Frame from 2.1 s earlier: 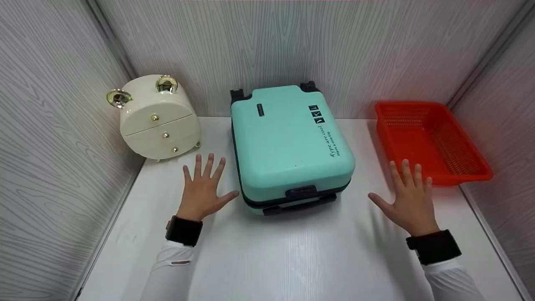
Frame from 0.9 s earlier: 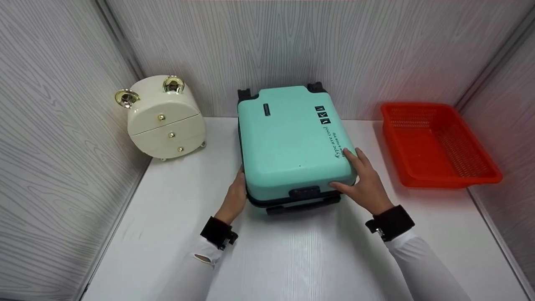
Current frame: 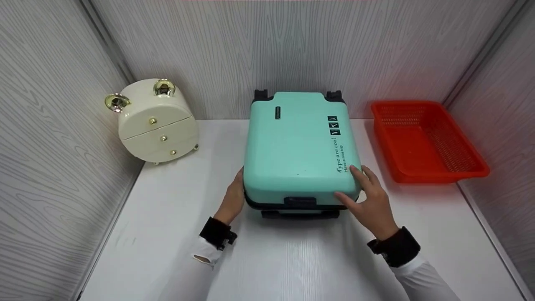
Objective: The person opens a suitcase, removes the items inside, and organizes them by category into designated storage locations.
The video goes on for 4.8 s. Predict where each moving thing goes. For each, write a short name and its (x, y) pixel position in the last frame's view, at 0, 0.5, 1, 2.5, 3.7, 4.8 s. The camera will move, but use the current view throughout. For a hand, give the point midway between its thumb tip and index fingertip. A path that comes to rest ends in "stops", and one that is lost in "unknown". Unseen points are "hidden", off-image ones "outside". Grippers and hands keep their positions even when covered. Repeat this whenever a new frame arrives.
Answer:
left hand: (241, 163) (278, 203) (294, 214) (281, 214) (269, 189) (300, 199)
right hand: (342, 175) (360, 181) (350, 181) (336, 215) (315, 215) (347, 197)

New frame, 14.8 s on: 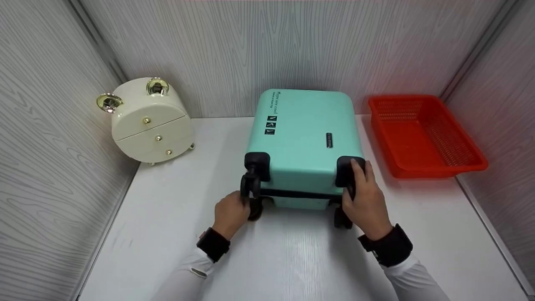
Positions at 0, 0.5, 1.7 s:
left hand: (243, 199) (240, 179) (274, 165)
right hand: (347, 170) (345, 169) (340, 154)

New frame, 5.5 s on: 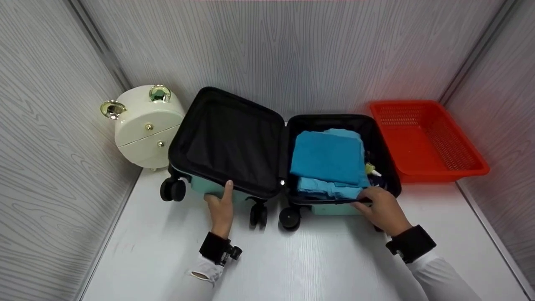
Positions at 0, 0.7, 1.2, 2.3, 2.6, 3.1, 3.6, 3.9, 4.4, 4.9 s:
red plastic basket: (427, 141) (427, 141) (427, 141) (427, 141) (427, 143) (435, 155) (441, 165) (441, 164) (444, 164) (441, 139)
left hand: (220, 175) (227, 181) (226, 178) (265, 169) stops
right hand: (350, 200) (352, 196) (351, 187) (391, 155) (397, 159) (400, 182) (399, 175) (400, 179) (414, 178) (418, 165)

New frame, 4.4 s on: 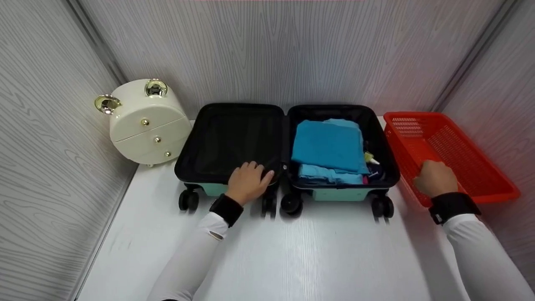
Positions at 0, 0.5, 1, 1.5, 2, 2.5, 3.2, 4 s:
red plastic basket: (446, 160) (443, 134) (366, 141) (322, 184) (318, 226) (314, 241) (313, 233) (311, 237)
left hand: (264, 167) (264, 167) (263, 166) (249, 145) (247, 181) (248, 198) (250, 188) (251, 190)
right hand: (415, 174) (420, 161) (376, 179) (353, 224) (344, 279) (337, 294) (338, 281) (335, 280)

